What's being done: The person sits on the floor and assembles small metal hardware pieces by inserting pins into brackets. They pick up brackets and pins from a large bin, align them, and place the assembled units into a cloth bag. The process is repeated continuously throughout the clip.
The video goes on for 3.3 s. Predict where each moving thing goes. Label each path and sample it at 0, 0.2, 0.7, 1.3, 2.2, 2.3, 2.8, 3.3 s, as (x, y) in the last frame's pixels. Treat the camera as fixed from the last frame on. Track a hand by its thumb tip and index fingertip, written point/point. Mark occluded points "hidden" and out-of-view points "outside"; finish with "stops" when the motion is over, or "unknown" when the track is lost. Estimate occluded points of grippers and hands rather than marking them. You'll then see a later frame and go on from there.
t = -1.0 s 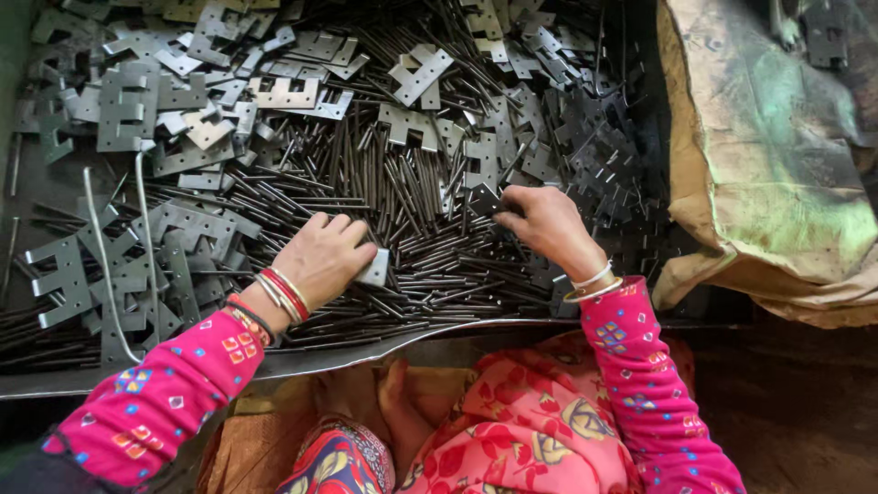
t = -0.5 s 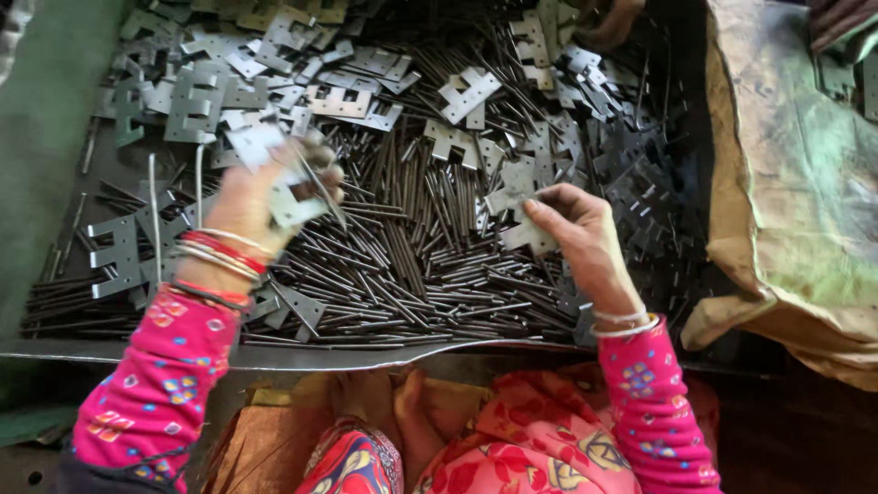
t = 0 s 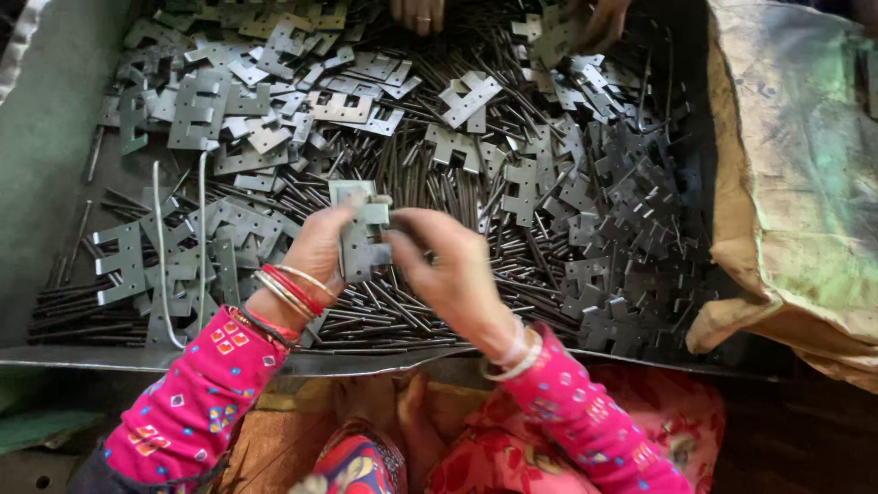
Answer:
notched steel hinge leaf: (353, 231) (372, 225) (445, 238) (742, 122) hidden hidden hidden hidden
notched steel hinge leaf: (380, 231) (400, 228) (467, 233) (780, 126) hidden hidden hidden hidden
notched steel hinge leaf: hidden hidden (288, 212) (328, 194) (282, 170) (275, 154) (392, 210) (311, 199)
notched steel hinge leaf: (520, 189) (520, 189) (520, 189) (520, 189) (520, 189) (520, 189) (520, 212) (488, 186)
left hand: (348, 186)/(384, 197) (379, 200)/(411, 205) (298, 229)/(277, 197) (306, 197)/(310, 184) (290, 195)/(301, 148) (291, 159)/(300, 134) (387, 216)/(385, 208) (330, 171)/(353, 170)
right hand: (394, 240)/(396, 218) (433, 247)/(427, 228) (469, 245)/(462, 232) (771, 152)/(771, 144) (568, 216)/(581, 202) (546, 203)/(571, 203) (528, 214)/(540, 203) (516, 200)/(511, 192)

